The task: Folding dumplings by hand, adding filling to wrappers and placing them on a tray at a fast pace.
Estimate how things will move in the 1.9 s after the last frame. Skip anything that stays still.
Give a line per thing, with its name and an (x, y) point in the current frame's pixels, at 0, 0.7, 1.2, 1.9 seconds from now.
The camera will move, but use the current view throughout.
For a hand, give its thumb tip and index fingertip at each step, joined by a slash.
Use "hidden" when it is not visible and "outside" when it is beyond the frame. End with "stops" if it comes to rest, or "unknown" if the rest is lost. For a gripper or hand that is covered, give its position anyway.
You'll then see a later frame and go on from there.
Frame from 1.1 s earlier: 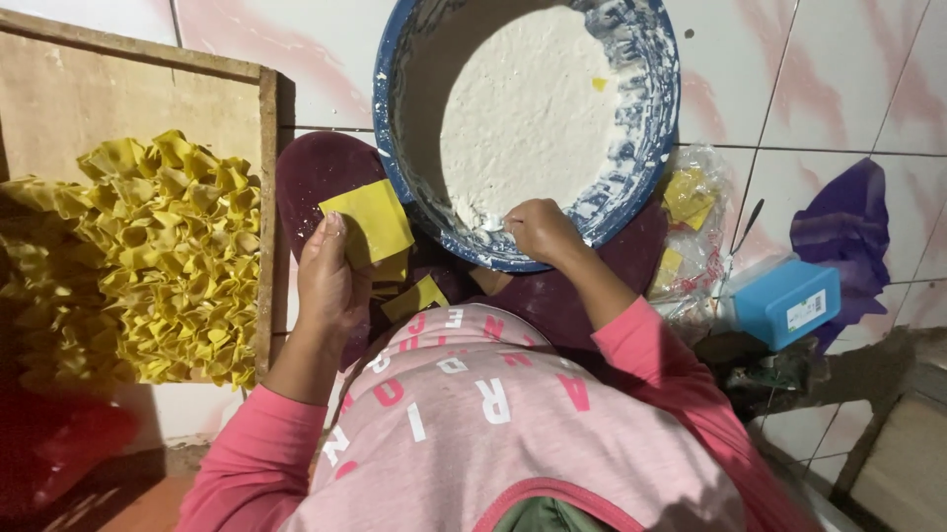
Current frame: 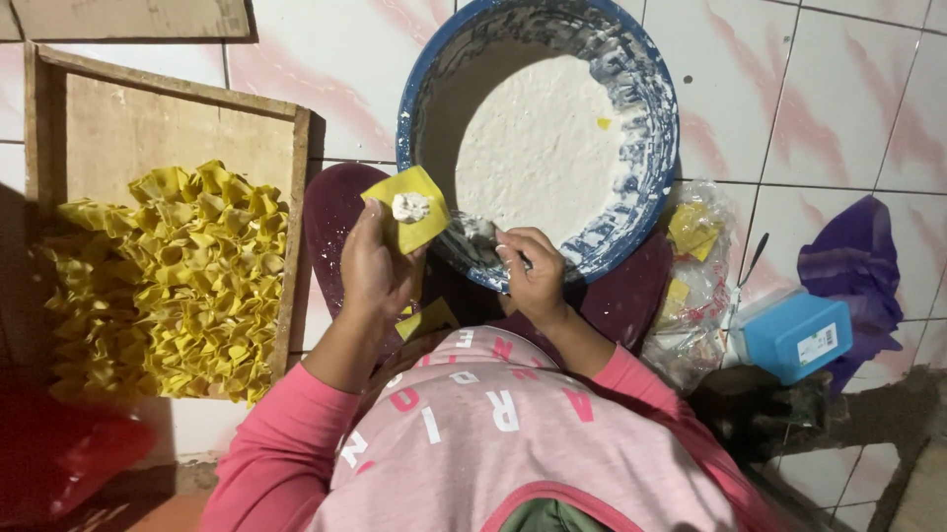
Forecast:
yellow dumpling wrapper: (408, 208) (435, 258) (437, 246) (425, 241)
metal fork coated in filling: (479, 233) (470, 237) (469, 246) (445, 252)
left hand: (375, 199)/(400, 191) (429, 218)/(460, 227) (435, 241)/(442, 224) (425, 243)/(432, 231)
right hand: (498, 244)/(495, 234) (445, 245)/(451, 219) (443, 239)/(445, 232) (444, 245)/(431, 230)

